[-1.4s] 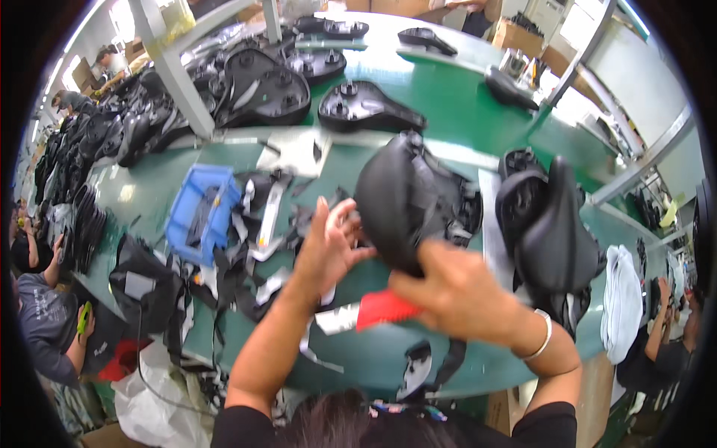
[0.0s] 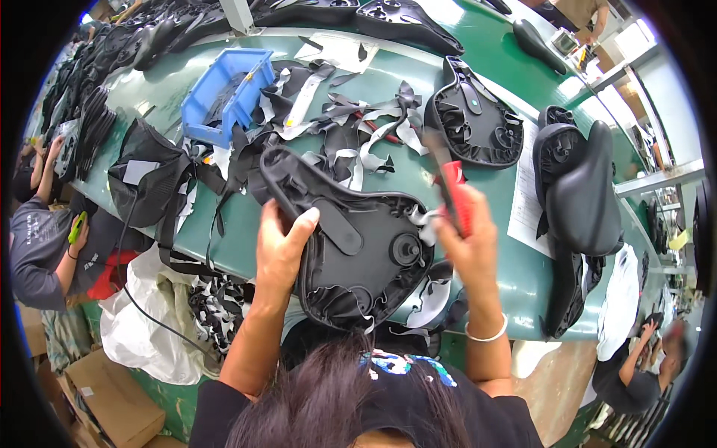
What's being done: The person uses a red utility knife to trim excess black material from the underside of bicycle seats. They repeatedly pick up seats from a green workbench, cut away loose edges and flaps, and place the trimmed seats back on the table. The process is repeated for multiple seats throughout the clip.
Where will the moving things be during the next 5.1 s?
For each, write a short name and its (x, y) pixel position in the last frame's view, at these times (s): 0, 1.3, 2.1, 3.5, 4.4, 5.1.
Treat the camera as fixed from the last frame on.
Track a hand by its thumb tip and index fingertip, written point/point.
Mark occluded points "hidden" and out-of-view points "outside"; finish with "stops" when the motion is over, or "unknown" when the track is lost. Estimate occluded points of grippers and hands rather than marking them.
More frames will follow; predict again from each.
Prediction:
red utility knife: (451, 193) (435, 235) (453, 236) (494, 232) (317, 276) (510, 89)
black bicycle seat: (353, 246) (360, 216) (373, 251) (409, 181) outside outside
left hand: (314, 214)/(297, 199) (393, 132)/(385, 136) (373, 212)/(365, 175) (387, 145)/(382, 140) (221, 305)/(214, 290) (466, 187)/(453, 184)
right hand: (436, 220)/(455, 186) (447, 268)/(449, 229) (474, 264)/(464, 226) (495, 223)/(500, 209) (314, 300)/(312, 269) (486, 88)/(498, 79)

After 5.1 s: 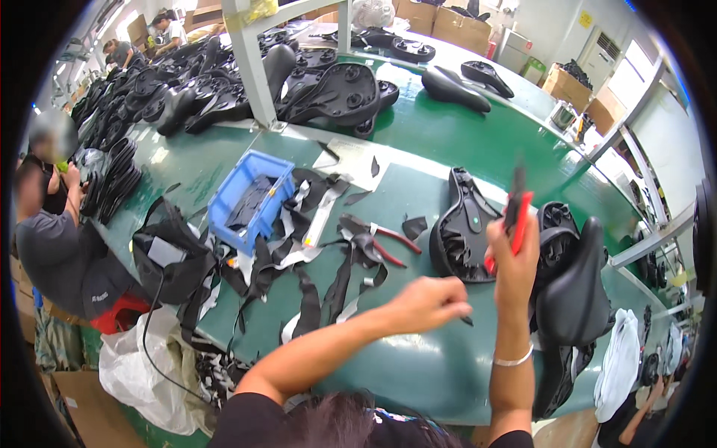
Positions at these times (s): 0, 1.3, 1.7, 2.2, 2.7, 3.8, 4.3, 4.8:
red utility knife: (514, 222) (529, 118) (360, 377) (452, 345) (432, 382) (471, 334) (444, 367) (446, 342)
black bicycle seat: (453, 90) (478, 114) (429, 289) (365, 328) (366, 336) (365, 359) (376, 364) (376, 342)
left hand: (467, 309)/(456, 304) (448, 270)/(451, 289) (400, 256)/(415, 249) (374, 283)/(376, 273) (362, 294)/(354, 290) (411, 343)/(404, 342) (398, 332)/(392, 343) (423, 298)/(412, 291)
right hand: (493, 225)/(505, 210) (521, 111)/(513, 107) (384, 386)/(375, 361) (459, 359)/(459, 332) (429, 400)/(440, 372) (460, 354)/(477, 318) (453, 391)/(451, 359) (455, 361)/(457, 329)

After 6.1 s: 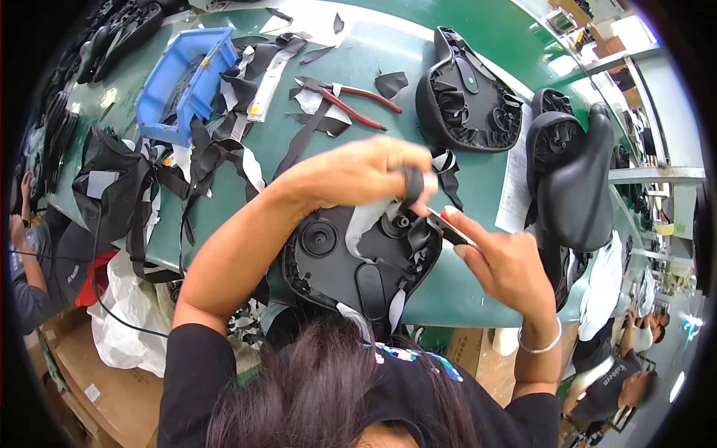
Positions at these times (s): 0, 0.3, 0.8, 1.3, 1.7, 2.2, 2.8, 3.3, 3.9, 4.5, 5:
red utility knife: (451, 230) (450, 262) (464, 212) (441, 249) (436, 286) (433, 309) (453, 269) (419, 313) (523, 183) (437, 276) (430, 253)
black bicycle seat: (358, 255) (362, 259) (360, 262) (353, 262) (360, 253) (354, 253) (337, 237) (334, 246) (348, 98) outside hidden
black bicycle seat with green sticker: (468, 97) (468, 97) (468, 97) (468, 97) (468, 97) (468, 97) (468, 97) (468, 97) (468, 97) (351, 208) (341, 220)
black and white trimmed strip: (375, 213) (330, 179) (313, 150) (313, 150) (313, 150) (313, 150) hidden hidden hidden hidden hidden
black trimmed strip: hidden hidden hidden (396, 228) (369, 187) (232, 99) hidden hidden hidden hidden hidden
left hand: (434, 190)/(418, 198) (325, 56)/(342, 80) (417, 221)/(396, 208) (406, 241)/(390, 233) (343, 135)/(345, 133) (220, 73)/(231, 93) (360, 296)/(364, 287) (367, 279)/(366, 268) (284, 72)/(290, 98) (358, 135)/(353, 135) (344, 140)/(339, 135)
right hand: (462, 252)/(454, 212) (462, 292)/(462, 249) (453, 228)/(471, 188) (463, 277)/(460, 239) (442, 322)/(450, 284) (430, 327)/(444, 290) (444, 278)/(461, 240) (434, 337)/(416, 310) (502, 178)/(510, 160) (423, 294)/(428, 263) (438, 279)/(435, 244)

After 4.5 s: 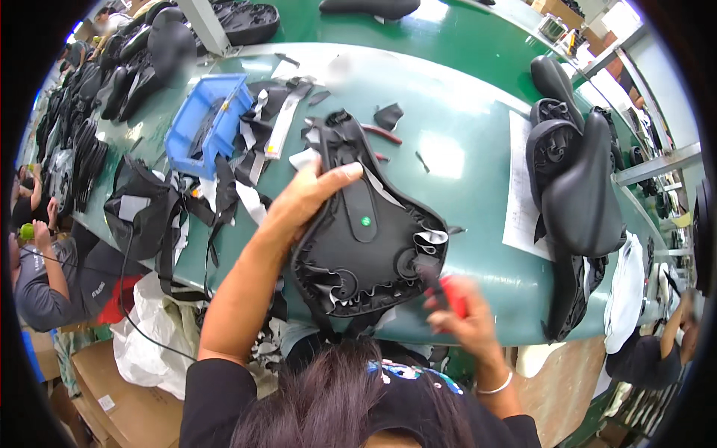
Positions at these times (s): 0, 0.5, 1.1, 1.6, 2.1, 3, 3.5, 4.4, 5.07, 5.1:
red utility knife: (446, 293) (438, 272) (419, 203) (462, 244) (423, 279) (406, 224) (448, 232) (437, 259) (463, 296) (467, 297)
black bicycle seat with green sticker: (364, 233) (354, 245) (340, 254) (338, 267) (333, 270) (352, 269) (350, 244) (347, 285) (376, 300) (375, 301)
long black trimmed strip: hidden hidden hidden hidden hidden hidden (381, 225) (300, 215) (406, 265) (406, 268)
left hand: (360, 163)/(360, 164) (348, 168)/(347, 165) (290, 225)/(278, 203) (381, 232)/(377, 229) (319, 160)/(330, 209) (341, 209)/(314, 195) (391, 224)/(384, 222) (194, 139)/(207, 178) (387, 260)/(351, 260) (386, 280)/(351, 269)
right hand: (433, 311)/(437, 281) (448, 298)/(442, 262) (397, 224)/(422, 177) (440, 268)/(460, 221) (433, 306)/(432, 265) (411, 245)/(425, 201) (435, 253)/(451, 213) (462, 282)/(442, 250) (462, 315)/(467, 284) (466, 310)/(470, 280)

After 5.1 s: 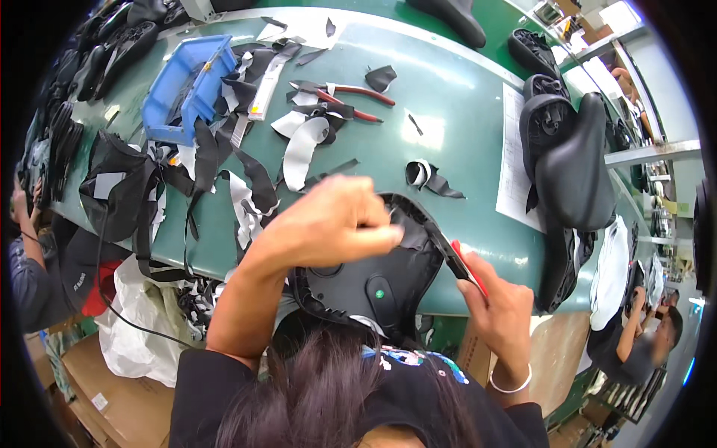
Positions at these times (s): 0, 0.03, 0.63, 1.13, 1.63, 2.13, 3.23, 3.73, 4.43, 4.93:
red utility knife: (462, 264) (465, 265) (457, 286) (521, 144) (443, 16) (527, 58) (488, 167) (347, 227) (268, 209) (235, 213)
black bicycle seat with green sticker: (370, 269) (368, 270) (361, 269) (319, 2) outside stops
black bicycle seat: (451, 16) (451, 16) (451, 16) (451, 16) outside (409, 21) stops
black bicycle seat with green sticker: (533, 53) (533, 53) (533, 53) (533, 53) (533, 53) (490, 14) (469, 74) stops
long black trimmed strip: (406, 230) (404, 233) (134, 99) hidden hidden hidden hidden hidden hidden hidden
left hand: (384, 224)/(345, 226) (383, 246)/(345, 236) (255, 123)/(236, 109) (315, 63)/(325, 70) (444, 141)/(437, 143) (442, 134)/(433, 138) (420, 151)/(412, 157) (323, 163)/(360, 194) (219, 164)/(277, 182) (185, 174)/(230, 185)
right hand: (460, 284)/(466, 251) (464, 278)/(469, 247) (455, 300)/(471, 264) (501, 137)/(509, 132) (424, 4)/(439, 13) (512, 46)/(515, 47) (501, 155)/(478, 148) (348, 204)/(329, 212) (288, 208)/(289, 240) (261, 238)/(252, 237)

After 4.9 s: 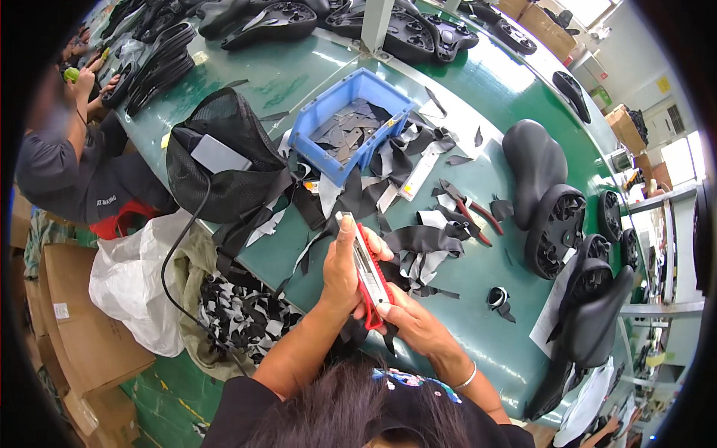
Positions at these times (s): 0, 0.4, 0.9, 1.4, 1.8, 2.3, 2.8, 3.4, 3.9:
red utility knife: (366, 274) (338, 255) (329, 252) (333, 251) (347, 253) (472, 250) (520, 249) (507, 249) (506, 250)
snap-off knife blade: hidden hidden hidden (395, 196) (432, 204) (493, 215) (531, 225) (521, 228) (523, 228)
left hand: (337, 217)/(371, 248) (298, 208)/(339, 233) (283, 211)/(323, 229) (286, 210)/(327, 227) (334, 207)/(358, 218) (509, 238)/(503, 230) (547, 249)/(538, 247) (535, 259)/(526, 244) (533, 258)/(526, 246)
right hand: (379, 305)/(363, 297) (366, 287)/(360, 304) (392, 152)/(395, 143) (399, 197)/(393, 192) (433, 194)/(433, 193) (495, 270)/(488, 264) (520, 266)/(518, 264) (502, 275)/(508, 267) (508, 276)/(510, 272)

